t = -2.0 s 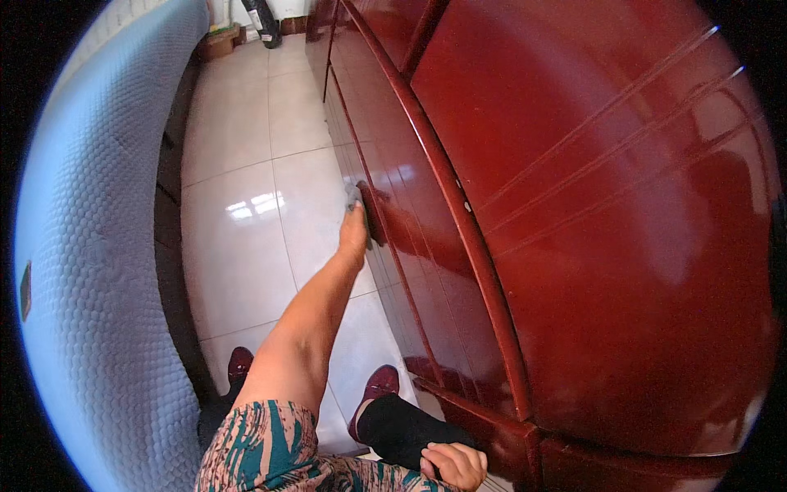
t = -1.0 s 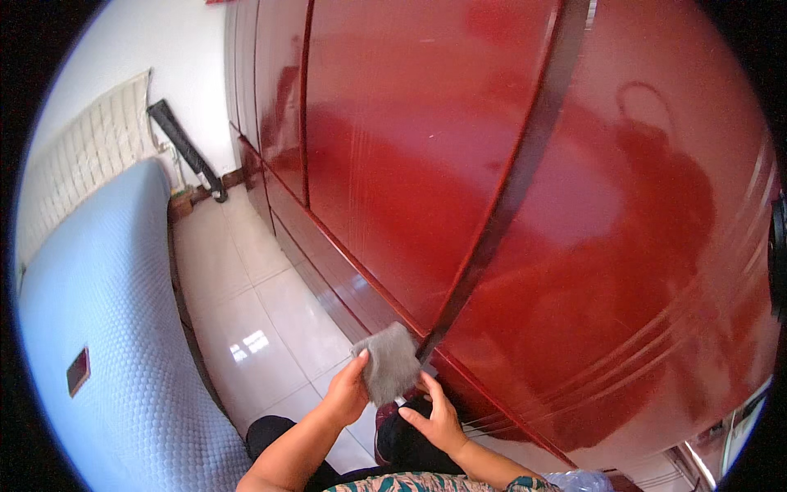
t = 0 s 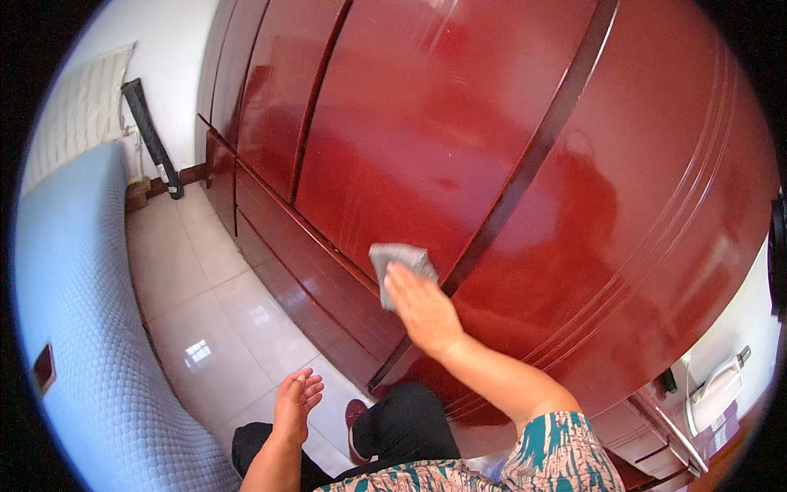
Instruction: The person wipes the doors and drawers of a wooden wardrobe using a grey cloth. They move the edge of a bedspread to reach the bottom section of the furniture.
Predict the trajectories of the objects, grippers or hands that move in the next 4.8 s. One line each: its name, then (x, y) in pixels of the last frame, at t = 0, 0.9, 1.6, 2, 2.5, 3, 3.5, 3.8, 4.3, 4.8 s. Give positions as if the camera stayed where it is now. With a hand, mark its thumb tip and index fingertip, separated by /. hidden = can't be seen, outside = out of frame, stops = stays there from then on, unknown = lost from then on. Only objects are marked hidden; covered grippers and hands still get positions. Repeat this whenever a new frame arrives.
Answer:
grey cloth: (401, 272) (404, 224) (376, 263) (464, 40) (341, 241) (329, 126) (337, 228) (425, 175) (520, 214) (504, 264)
left hand: (302, 376)/(310, 372) (310, 377)/(316, 375) (311, 379)/(318, 375) (313, 384)/(321, 381) (315, 382)/(323, 377) (319, 388)/(328, 383) (319, 379)/(323, 374) (313, 377)/(318, 372) (305, 375)/(308, 372) (302, 376)/(306, 373)
right hand: (406, 307)/(395, 280) (419, 262)/(401, 235) (388, 285)/(368, 267) (453, 73)/(447, 41) (351, 270)/(335, 246) (331, 156)/(320, 130) (347, 257)/(332, 235) (426, 215)/(412, 180) (514, 260)/(505, 219) (492, 317)/(494, 277)

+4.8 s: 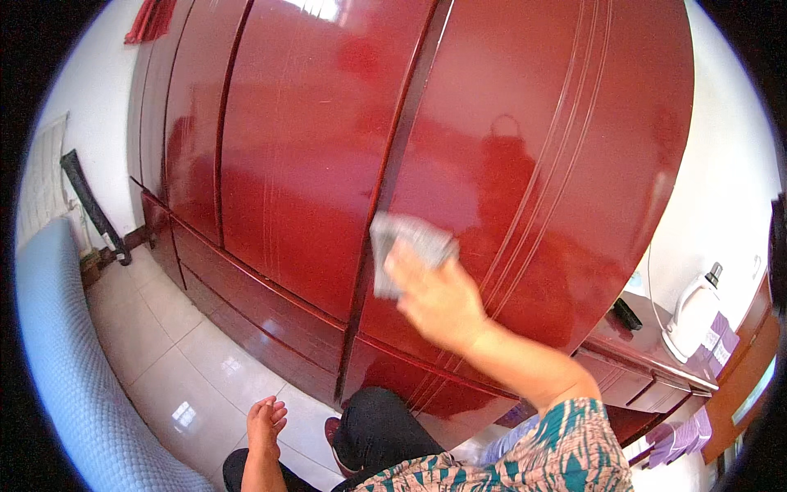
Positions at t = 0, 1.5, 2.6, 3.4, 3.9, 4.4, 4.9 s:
grey cloth: (409, 252) (527, 352) (522, 380) (507, 369) (470, 354) (385, 314) (379, 308)
right hand: (412, 303)/(402, 265) (499, 375)/(515, 343) (505, 398)/(504, 376) (498, 387)/(487, 369) (463, 378)/(444, 359) (373, 344)/(359, 323) (367, 338)/(360, 322)

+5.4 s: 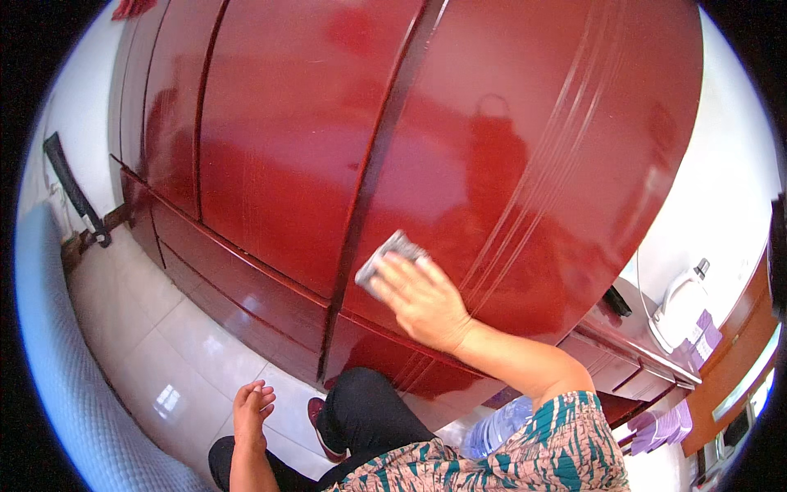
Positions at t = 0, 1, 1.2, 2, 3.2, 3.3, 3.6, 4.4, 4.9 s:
grey cloth: (390, 262) (625, 189) (670, 114) (530, 362) (493, 371) (491, 371) (539, 312) (382, 337) (442, 368)
right hand: (399, 304)/(382, 278) (596, 206)/(623, 168) (644, 116)/(679, 101) (519, 369)/(551, 352) (484, 389)/(497, 357) (481, 390)/(492, 360) (525, 327)/(558, 291) (390, 362)/(368, 345) (455, 389)/(436, 371)

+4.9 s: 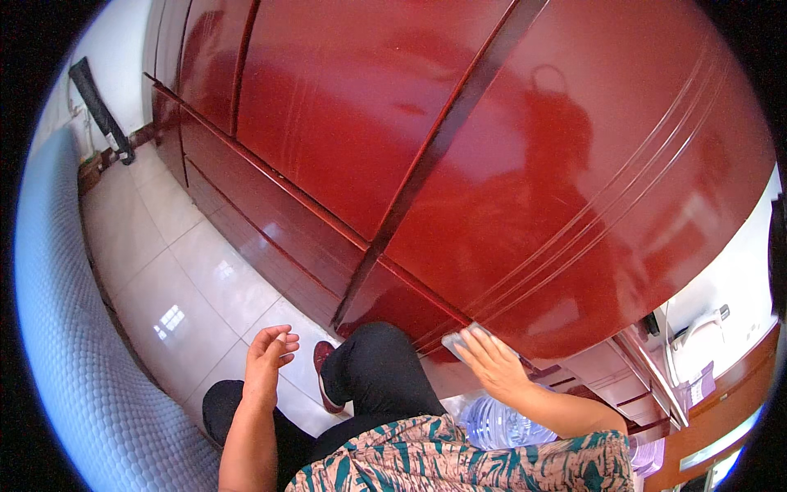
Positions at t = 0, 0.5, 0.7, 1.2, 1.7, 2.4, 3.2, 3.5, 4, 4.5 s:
grey cloth: (467, 341) (382, 277) (385, 276) (469, 347) (488, 361) (365, 303) (350, 331) (362, 354) (448, 380) (381, 223)
left hand: (281, 335)/(287, 329) (277, 336)/(282, 331) (274, 334)/(278, 330) (269, 333)/(273, 328) (275, 334)/(280, 329) (265, 339)/(270, 332) (267, 346)/(273, 339) (265, 346)/(271, 340) (272, 343)/(278, 335) (276, 339)/(280, 331)
right hand: (475, 366)/(460, 342) (375, 298)/(369, 271) (375, 300)/(370, 272) (476, 369)/(465, 347) (488, 378)/(477, 357) (358, 325)/(346, 303) (350, 352)/(340, 336) (376, 376)/(365, 362) (454, 401)/(443, 390) (380, 258)/(366, 231)

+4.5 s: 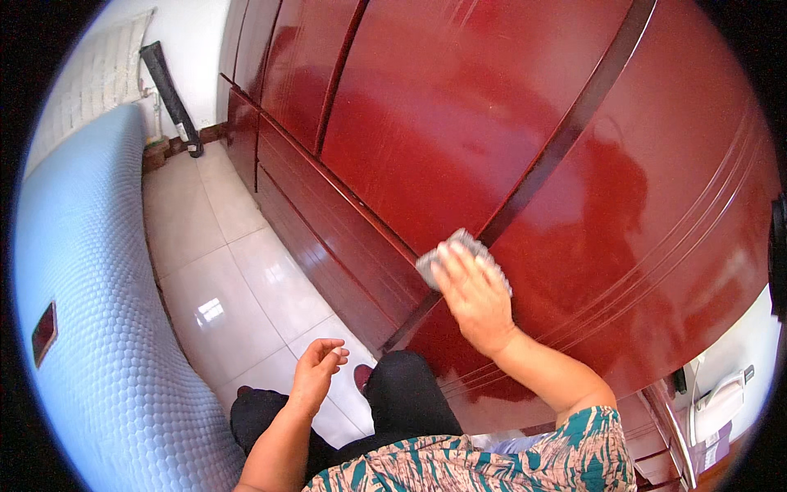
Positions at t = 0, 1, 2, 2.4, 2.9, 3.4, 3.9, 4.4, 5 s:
grey cloth: (459, 261) (352, 331) (433, 229) (418, 49) (499, 136) (357, 71) (312, 178) (304, 181) (311, 174)
left hand: (338, 350)/(341, 344) (327, 330)/(347, 317) (466, 265)/(450, 221) (447, 88)/(426, 48) (524, 199)/(523, 142) (377, 80)/(354, 60) (315, 177)/(304, 167) (283, 169)/(297, 169) (327, 189)/(309, 174)
right hand: (453, 293)/(444, 266) (374, 323)/(359, 311) (339, 380)/(326, 372) (328, 374)/(319, 377) (323, 378)/(313, 378) (322, 384)/(313, 384) (327, 385)/(318, 387) stops

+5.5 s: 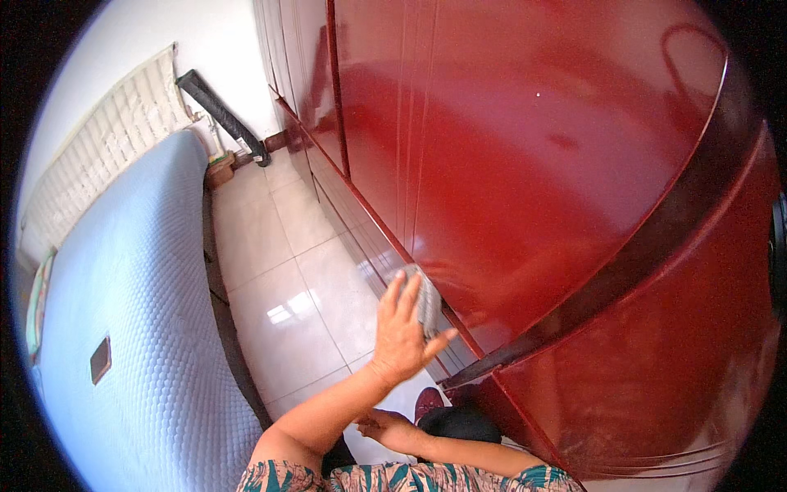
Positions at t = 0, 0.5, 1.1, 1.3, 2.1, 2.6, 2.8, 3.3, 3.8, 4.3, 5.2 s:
grey cloth: (419, 299) (466, 362) (401, 276) (443, 331) (385, 269) (451, 320) (465, 345) (409, 318) (392, 247) (412, 311) (453, 321)
left hand: (447, 332)/(422, 289) (468, 389)/(470, 357) (416, 300)/(396, 275) (460, 356)/(434, 317) (395, 277)/(387, 269) (482, 352)/(447, 310) (496, 385)/(474, 340) (439, 326)/(419, 316) (417, 260)/(384, 242) (438, 318)/(405, 306) (484, 357)/(455, 318)
right hand: (356, 430)/(353, 421) (363, 431)/(361, 418) (363, 442)/(359, 432) (363, 446)/(360, 433) (375, 458)/(371, 440) (376, 466)/(372, 451) (377, 465)/(373, 450) (373, 462)/(366, 449) (380, 464)/(373, 446) (387, 465)/(381, 452) (389, 466)/(388, 454)

